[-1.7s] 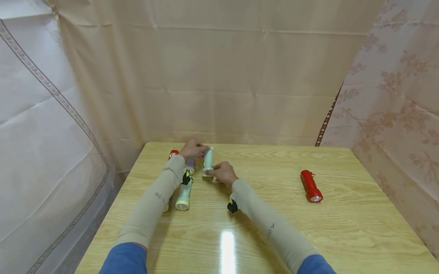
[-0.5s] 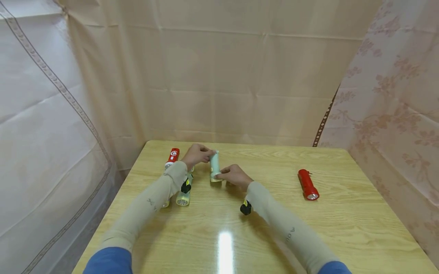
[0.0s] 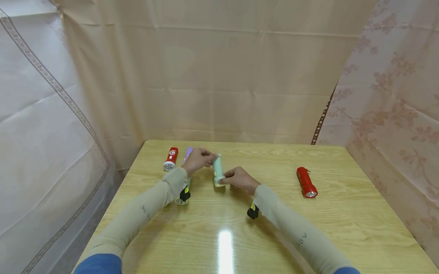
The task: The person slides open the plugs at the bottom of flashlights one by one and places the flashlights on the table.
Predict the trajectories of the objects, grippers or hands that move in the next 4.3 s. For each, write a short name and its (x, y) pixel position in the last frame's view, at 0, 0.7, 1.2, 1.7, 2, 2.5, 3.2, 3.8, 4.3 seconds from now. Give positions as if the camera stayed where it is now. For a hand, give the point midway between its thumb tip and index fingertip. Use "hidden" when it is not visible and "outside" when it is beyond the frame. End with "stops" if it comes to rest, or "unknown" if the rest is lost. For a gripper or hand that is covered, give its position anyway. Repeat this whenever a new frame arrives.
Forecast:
mint green flashlight with yellow rim: (218, 170) (225, 179) (231, 187) (235, 193) (236, 194) (236, 194) (237, 197) (239, 203) (239, 206)
left hand: (218, 156) (225, 164) (231, 171) (234, 176) (235, 178) (236, 178) (238, 183) (241, 194) (241, 199)
right hand: (220, 179) (226, 189) (232, 197) (237, 202) (238, 204) (238, 204) (238, 206) (236, 208) (235, 207)

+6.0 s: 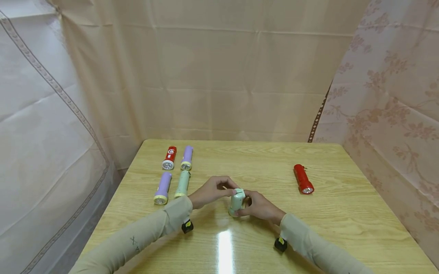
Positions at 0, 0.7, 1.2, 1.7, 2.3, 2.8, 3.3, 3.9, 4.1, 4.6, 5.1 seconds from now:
mint green flashlight with yellow rim: (237, 202) (237, 202) (236, 202) (236, 202) (236, 202) (236, 201) (233, 198) (232, 195) stops
left hand: (238, 191) (239, 191) (240, 191) (240, 191) (241, 192) (239, 195) (236, 185) (233, 178) (233, 177) (231, 177) (229, 178)

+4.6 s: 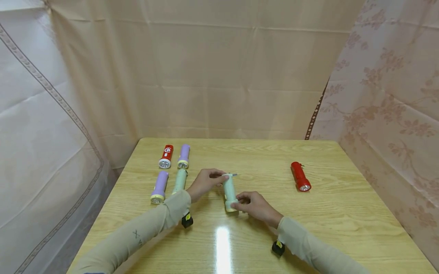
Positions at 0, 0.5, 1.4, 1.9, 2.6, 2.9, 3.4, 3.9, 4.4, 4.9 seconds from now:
mint green flashlight with yellow rim: (230, 193) (229, 193) (233, 189) (240, 187) (251, 184) (255, 183) (262, 181) (265, 181) (271, 180) (276, 179)
left hand: (229, 176) (227, 177) (232, 171) (238, 170) (250, 168) (254, 167) (259, 165) (263, 166) (269, 165) (273, 165)
right hand: (233, 202) (232, 203) (236, 198) (243, 197) (253, 194) (257, 193) (263, 190) (267, 191) (273, 189) (278, 187)

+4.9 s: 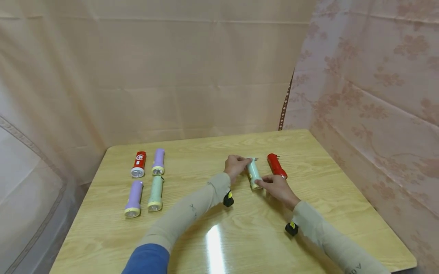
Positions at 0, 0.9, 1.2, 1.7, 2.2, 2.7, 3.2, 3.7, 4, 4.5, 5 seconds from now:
left hand: (250, 160) (255, 158) (255, 158) (254, 159) (253, 163) (248, 165) (241, 170) (232, 176) (224, 180) (216, 188) (215, 192)
right hand: (258, 181) (260, 178) (261, 177) (261, 176) (261, 174) (262, 171) (255, 172) (244, 179) (239, 183) (232, 191) (230, 195)

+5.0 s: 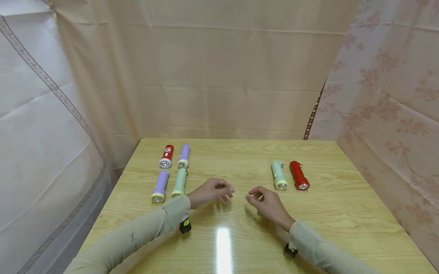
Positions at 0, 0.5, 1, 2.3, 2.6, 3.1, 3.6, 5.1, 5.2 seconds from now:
left hand: (234, 190) (224, 182) (207, 172) (178, 159) (180, 162) (181, 165) (181, 164) (185, 168) (184, 167)
right hand: (248, 195) (242, 195) (232, 194) (199, 194) (192, 194) (185, 192) stops

